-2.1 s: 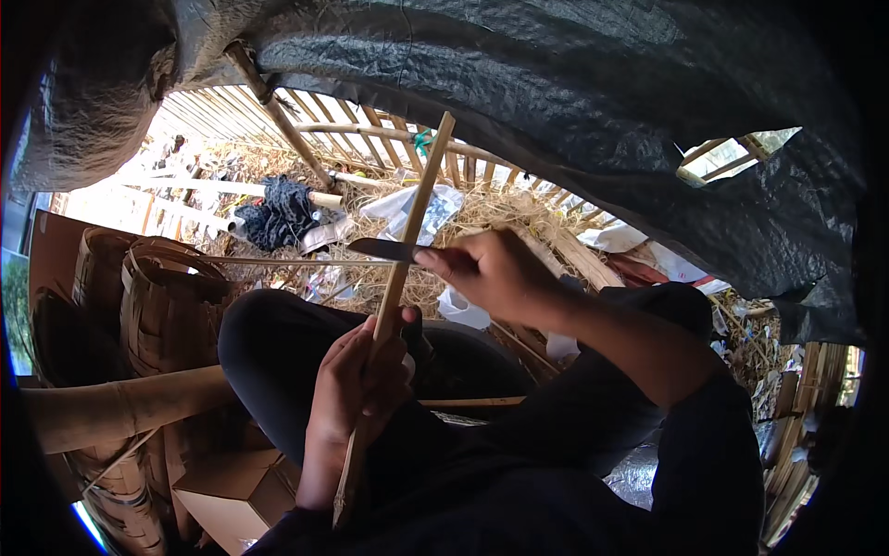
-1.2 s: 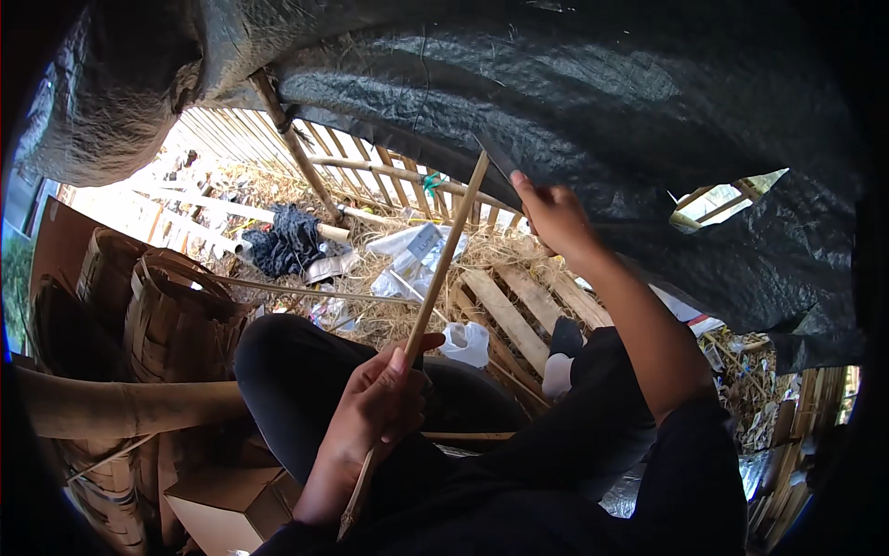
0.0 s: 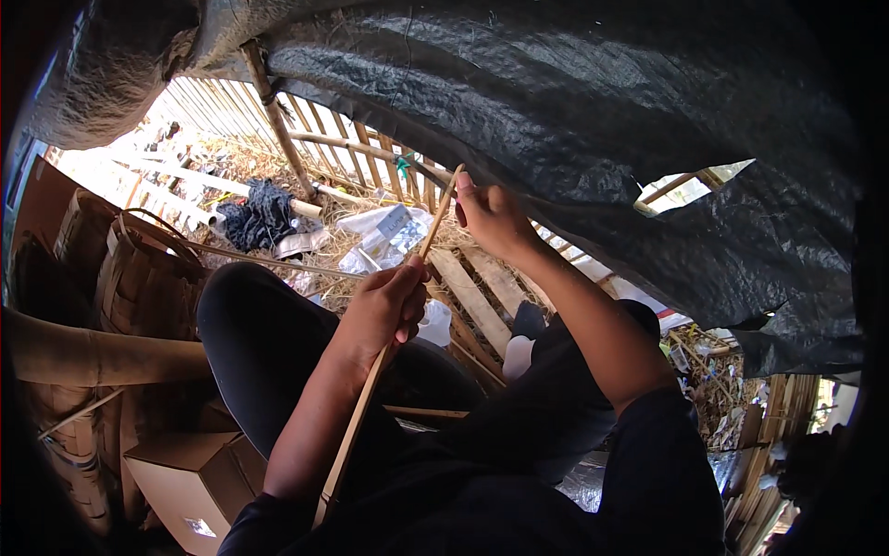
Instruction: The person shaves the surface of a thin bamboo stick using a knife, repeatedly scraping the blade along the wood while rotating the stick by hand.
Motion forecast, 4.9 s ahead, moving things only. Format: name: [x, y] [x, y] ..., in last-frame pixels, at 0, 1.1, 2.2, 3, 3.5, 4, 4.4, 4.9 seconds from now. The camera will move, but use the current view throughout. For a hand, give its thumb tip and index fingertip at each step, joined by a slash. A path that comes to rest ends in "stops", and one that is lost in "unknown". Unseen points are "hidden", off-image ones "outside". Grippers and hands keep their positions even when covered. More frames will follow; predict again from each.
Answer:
thin flat bamboo stick: [390, 334] [396, 353] [384, 338] [370, 317] [397, 319] [367, 330] [354, 300] [355, 247]
small knife with pink handle: [458, 186] [470, 204] [460, 190] [503, 186] [520, 161] [462, 176] [430, 204] [480, 150]
left hand: [414, 256]/[428, 277] [425, 264]/[436, 297] [408, 258]/[417, 292] [384, 253]/[398, 293] [428, 286]/[423, 313] [399, 250]/[401, 230] [412, 229]/[405, 216] [381, 222]/[387, 209]
right hand: [455, 175]/[467, 221] [469, 214]/[479, 220] [458, 190]/[468, 206] [504, 172]/[515, 195] [539, 125]/[521, 175] [469, 146]/[461, 197] [447, 174]/[425, 204] [504, 128]/[457, 159]

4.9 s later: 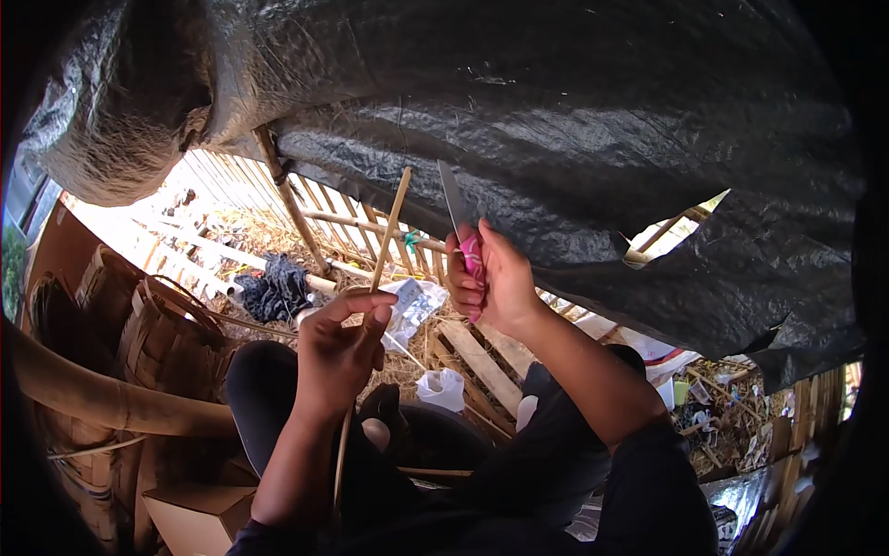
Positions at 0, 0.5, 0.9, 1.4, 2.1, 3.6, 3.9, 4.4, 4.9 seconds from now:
thin flat bamboo stick: [364, 328] [394, 331] [386, 332] [379, 343] [389, 364] [396, 352] [397, 344] [392, 349] [389, 353]
small knife with pink handle: [467, 238] [470, 239] [447, 237] [434, 294] hidden [460, 248] [456, 244] [437, 249] [437, 250]
left hand: [385, 308]/[390, 295] [399, 325]/[414, 309] [390, 312]/[409, 304] [395, 306]/[410, 300] [389, 287]/[422, 289] [406, 312]/[416, 351] [408, 324]/[405, 357] [388, 326]/[408, 362] [383, 325]/[405, 359]
right hand: [486, 215]/[448, 248] [465, 236]/[463, 231] [442, 241]/[443, 226] [438, 293]/[438, 282] [412, 418]/[407, 410] [455, 250]/[467, 268] [446, 241]/[471, 270] [430, 249]/[455, 288] [427, 250]/[452, 284]

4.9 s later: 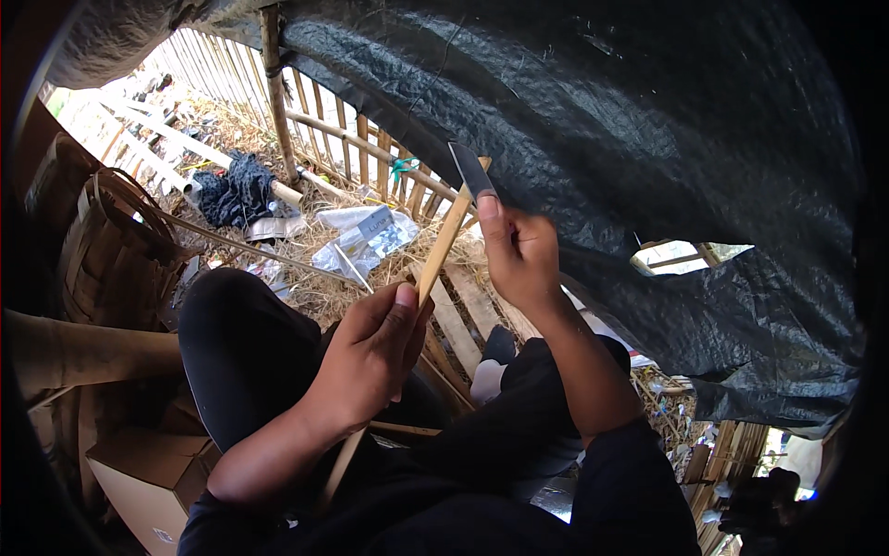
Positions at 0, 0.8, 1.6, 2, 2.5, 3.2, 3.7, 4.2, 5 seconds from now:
thin flat bamboo stick: [410, 320] [409, 320] [388, 334] [397, 323] [398, 320] [393, 320] [397, 318] [397, 314] [390, 313]
small knife with pink handle: [488, 200] [480, 208] [465, 227] [475, 223] [446, 250] [451, 230] [435, 265] [436, 264] [432, 251]
left hand: [409, 283]/[426, 329] [408, 283]/[421, 326] [404, 295]/[403, 330] [405, 293]/[408, 337] [408, 289]/[410, 329] [401, 288]/[408, 328] [399, 291]/[411, 328] [396, 285]/[411, 325] [394, 285]/[410, 320]
right hand: [481, 198]/[489, 243] [469, 215]/[480, 254] [459, 230]/[473, 270] [465, 226]/[480, 271] [450, 243]/[469, 284] [452, 231]/[472, 272] [441, 255]/[462, 294] [436, 257]/[461, 293] [438, 245]/[461, 285]

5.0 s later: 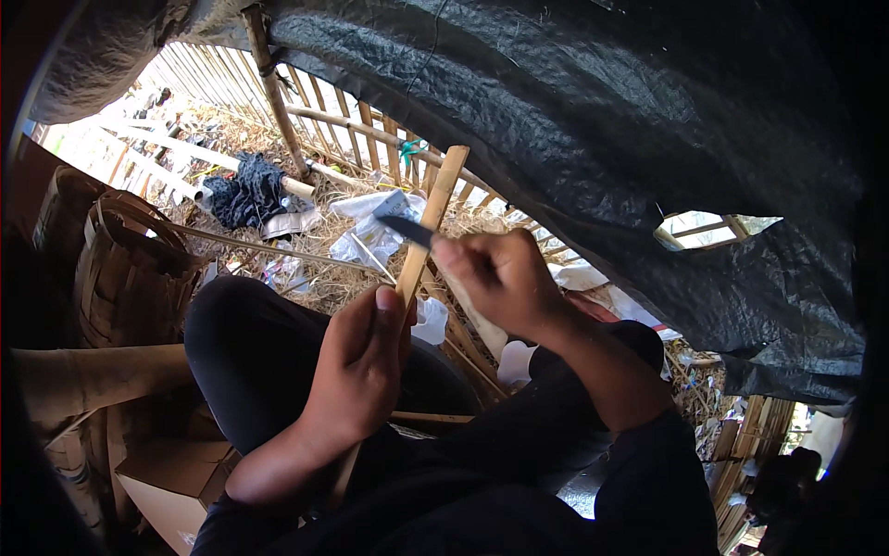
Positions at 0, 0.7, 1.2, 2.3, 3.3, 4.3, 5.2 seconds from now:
thin flat bamboo stick: [394, 314] [403, 317] [398, 317] [399, 312] [407, 322] [409, 322] [434, 324]
small knife with pink handle: [438, 243] [441, 258] [449, 225] [411, 288] [433, 249] [474, 232] [530, 188]
left hand: [395, 285]/[417, 319] [397, 286]/[418, 330] [394, 288]/[417, 329] [388, 284]/[419, 309] [406, 282]/[420, 321] [411, 278]/[425, 318] [461, 305]/[467, 316]
right hand: [442, 237]/[472, 276] [445, 243]/[468, 279] [446, 230]/[468, 270] [428, 262]/[450, 300] [438, 233]/[468, 270] [435, 236]/[455, 253] [518, 196]/[508, 213]

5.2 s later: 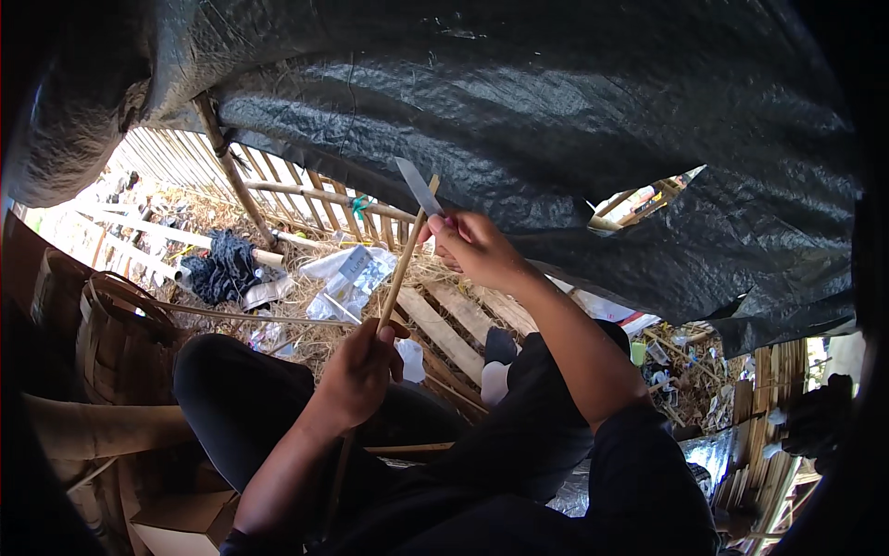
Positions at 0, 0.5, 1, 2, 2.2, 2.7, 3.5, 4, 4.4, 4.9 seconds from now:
thin flat bamboo stick: [374, 347] [366, 350] [389, 337] [381, 328] [384, 323] [375, 318] [339, 343] [376, 371] [367, 355] [377, 352]
small knife with pink handle: [438, 215] [409, 255] [443, 212] [427, 239] [432, 233] [420, 282] [401, 267] [402, 257] [420, 272] [413, 283]
left hand: [390, 326]/[404, 337] [391, 306]/[405, 315] [399, 304]/[421, 331] [386, 314]/[386, 358] [386, 306]/[393, 355] [372, 308]/[381, 357] [354, 270]/[358, 305] [382, 318]/[393, 347] [383, 297]/[400, 314] [391, 312]/[410, 324]
right hand: [424, 225]/[427, 242] [387, 258]/[401, 273] [427, 208]/[437, 240] [403, 241]/[409, 254] [407, 238]/[418, 255] [411, 290]/[416, 281] [400, 279]/[412, 270] [397, 254]/[414, 277] [416, 260]/[441, 291] [408, 276]/[441, 301]

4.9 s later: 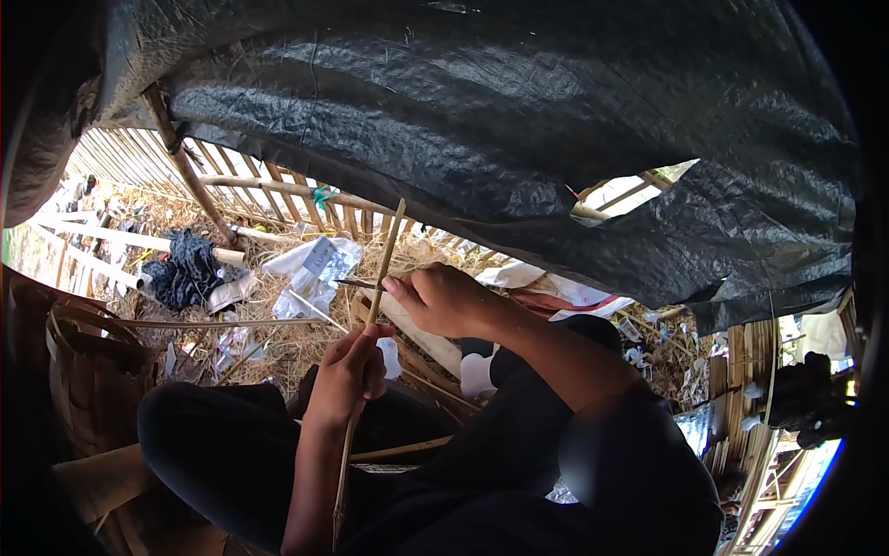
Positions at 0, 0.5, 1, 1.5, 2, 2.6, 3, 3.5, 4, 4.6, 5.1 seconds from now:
thin flat bamboo stick: [360, 368] [357, 370] [361, 377] [379, 384] [394, 374] [371, 374] [379, 361] [376, 369] [380, 367] [391, 368] [388, 373]
small knife with pink handle: [392, 288] [393, 296] [397, 294] [439, 230] [452, 222] [402, 284] [469, 219] [444, 212] [414, 299] [467, 187] [432, 213]
left hand: [371, 324]/[392, 333] [367, 328]/[388, 337] [362, 327]/[383, 343] [381, 339]/[399, 357] [387, 334]/[407, 359] [383, 330]/[392, 351] [372, 327]/[394, 349] [375, 329]/[393, 347] [374, 330]/[394, 349] [382, 331]/[403, 353] [390, 331]/[404, 354]
right hand: [386, 281]/[422, 304] [386, 293]/[414, 308] [398, 273]/[424, 296] [437, 222]/[452, 249] [454, 205]/[467, 235] [400, 275]/[427, 299] [466, 202]/[467, 234] [449, 196]/[459, 224] [420, 270]/[430, 287] [472, 172]/[463, 200] [429, 202]/[452, 237]

